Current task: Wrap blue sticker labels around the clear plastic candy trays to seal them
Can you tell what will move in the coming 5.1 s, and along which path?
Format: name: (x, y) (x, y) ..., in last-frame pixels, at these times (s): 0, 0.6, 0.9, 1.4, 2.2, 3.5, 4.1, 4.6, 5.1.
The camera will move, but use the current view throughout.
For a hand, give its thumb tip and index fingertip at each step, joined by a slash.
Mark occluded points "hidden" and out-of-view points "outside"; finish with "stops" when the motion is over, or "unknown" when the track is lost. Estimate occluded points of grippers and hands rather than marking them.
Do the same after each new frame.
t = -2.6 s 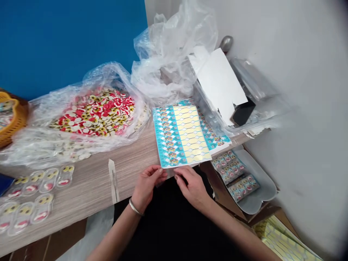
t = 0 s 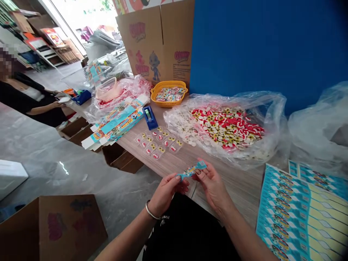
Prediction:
blue sticker label: (192, 171) (219, 176) (226, 178) (248, 186) (261, 200) (234, 195) (236, 201) (241, 224) (254, 225)
clear plastic candy tray: (158, 153) (158, 153) (164, 158) (224, 190) (238, 197) stops
clear plastic candy tray: (151, 149) (171, 156) (183, 161) (205, 169) (216, 191) (216, 191) (220, 187) (219, 185) (219, 184)
clear plastic candy tray: (140, 138) (158, 146) (169, 151) (189, 159) (197, 165) stops
left hand: (182, 176)/(187, 183) (157, 141)/(148, 132) (162, 148)/(152, 138) (215, 178)/(200, 159) (198, 156)/(196, 152) (208, 180)/(211, 168) (227, 191)/(229, 180) (243, 195)/(242, 192) (228, 201)/(231, 194)
right hand: (196, 170)/(197, 160) (224, 174)/(225, 172) (228, 177)/(228, 174) (256, 187)/(255, 184) (272, 200)/(271, 198) (243, 191)/(238, 186) (245, 198)/(239, 185) (249, 219)/(242, 204) (268, 221)/(260, 208)

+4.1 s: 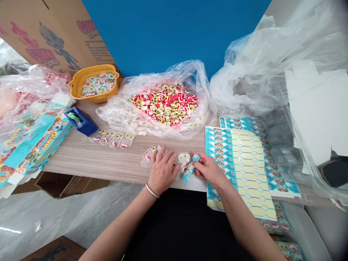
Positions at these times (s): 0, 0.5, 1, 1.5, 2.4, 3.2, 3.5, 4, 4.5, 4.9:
blue sticker label: (190, 168) (197, 184) (204, 180) (200, 176) (195, 178) (191, 167) (189, 168) (181, 182) (169, 191) (164, 181)
clear plastic candy tray: (184, 162) (184, 162) (184, 162) (184, 162) (184, 162) (191, 168) (189, 168) (183, 182) (171, 190) (163, 183)
clear plastic candy tray: (175, 164) (174, 163) (173, 162) (172, 157) stops
left hand: (179, 165)/(179, 155) (192, 162)/(192, 159) (181, 173)/(182, 166) (189, 173)/(189, 166) (188, 174)/(192, 175) (184, 163)/(185, 164) (184, 164)/(184, 165) (170, 181)/(170, 178) (175, 190)/(173, 191) (166, 182)/(162, 182)
right hand: (192, 163)/(190, 154) (198, 178)/(194, 169) (207, 174)/(203, 165) (205, 172)/(203, 164) (203, 179)/(200, 176) (199, 167)/(198, 161) (197, 167)/(194, 158) (189, 180)/(189, 178) (179, 186)/(178, 183) (180, 178)/(181, 171)

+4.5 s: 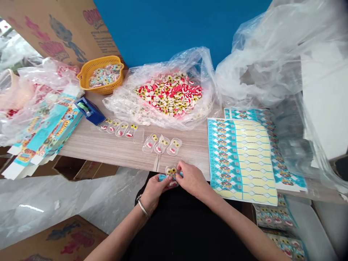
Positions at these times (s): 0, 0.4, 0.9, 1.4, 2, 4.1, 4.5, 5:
blue sticker label: (170, 177) (164, 166) (186, 169) (185, 160) (191, 164) hidden hidden hidden
clear plastic candy tray: (172, 176) (164, 168) (188, 170) (187, 160) (191, 163) hidden hidden hidden
left hand: (175, 176)/(173, 177) (166, 166)/(163, 167) (188, 170)/(185, 169) (189, 161)/(184, 159) (188, 159)/(188, 160) (134, 144)/(136, 141) (136, 143)/(138, 142) (131, 145)/(126, 136)
right hand: (180, 173)/(179, 171) (180, 164)/(182, 158) (194, 170)/(194, 171) (195, 157)/(194, 158) (195, 159)/(192, 161) unknown

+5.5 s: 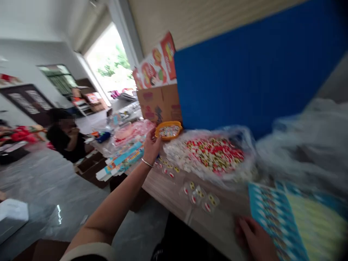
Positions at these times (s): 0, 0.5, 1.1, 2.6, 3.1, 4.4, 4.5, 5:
blue and yellow sticker sheet: (294, 226) (294, 226) (294, 226) outside outside outside outside outside
blue sticker label: hidden hidden hidden outside outside outside outside (233, 217)
clear plastic candy tray: (210, 203) (210, 203) (222, 222) (226, 220) stops
left hand: (160, 137)/(156, 129) (197, 209)/(203, 202) (207, 211)/(212, 202) outside outside outside (276, 255)/outside (225, 212)/(223, 217)

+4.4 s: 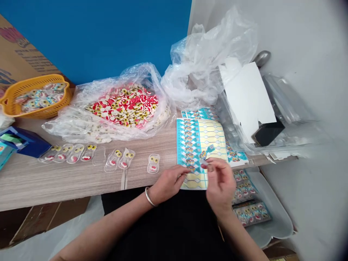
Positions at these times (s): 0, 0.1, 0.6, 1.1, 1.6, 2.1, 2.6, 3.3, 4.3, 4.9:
blue sticker label: (205, 156) (187, 170) (153, 161) (153, 163) (154, 165) (141, 184) (134, 186) (143, 175) (152, 168) (145, 175)
clear plastic candy tray: (153, 163) (153, 163) (153, 163) (153, 163) (154, 164) (145, 184) (138, 186) (147, 178) (154, 167) (147, 173)
left hand: (184, 174)/(191, 174) (178, 165)/(186, 168) (147, 160)/(147, 165) (148, 161)/(146, 156) (147, 163)/(146, 161) (132, 191)/(125, 191) (135, 186)/(138, 187) (145, 177)/(149, 183) (141, 169)/(143, 172) (142, 171)/(145, 169)
right hand: (209, 167)/(207, 165) (190, 173)/(187, 170) (162, 162)/(161, 150) (160, 161)/(159, 157) (159, 162)/(157, 157) (149, 179)/(147, 174) (144, 179)/(146, 172) (151, 175)/(154, 177) (154, 166)/(156, 168) (145, 172)/(147, 172)

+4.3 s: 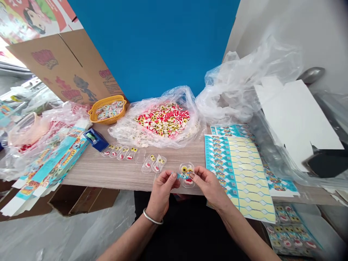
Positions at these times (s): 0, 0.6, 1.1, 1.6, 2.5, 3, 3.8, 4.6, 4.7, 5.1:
blue sticker label: (186, 175) (180, 180) (150, 161) hidden hidden hidden hidden hidden hidden hidden
clear plastic candy tray: (187, 175) (181, 179) (151, 160) hidden hidden hidden hidden hidden hidden hidden
clear plastic candy tray: (159, 164) (159, 164) (159, 164) (159, 164) (160, 168) (180, 175) (182, 173) (183, 172) stops
left hand: (177, 173)/(177, 177) (178, 176)/(179, 175) (150, 154)/(151, 157) unknown
right hand: (189, 174)/(188, 176) (181, 177)/(181, 178) unknown

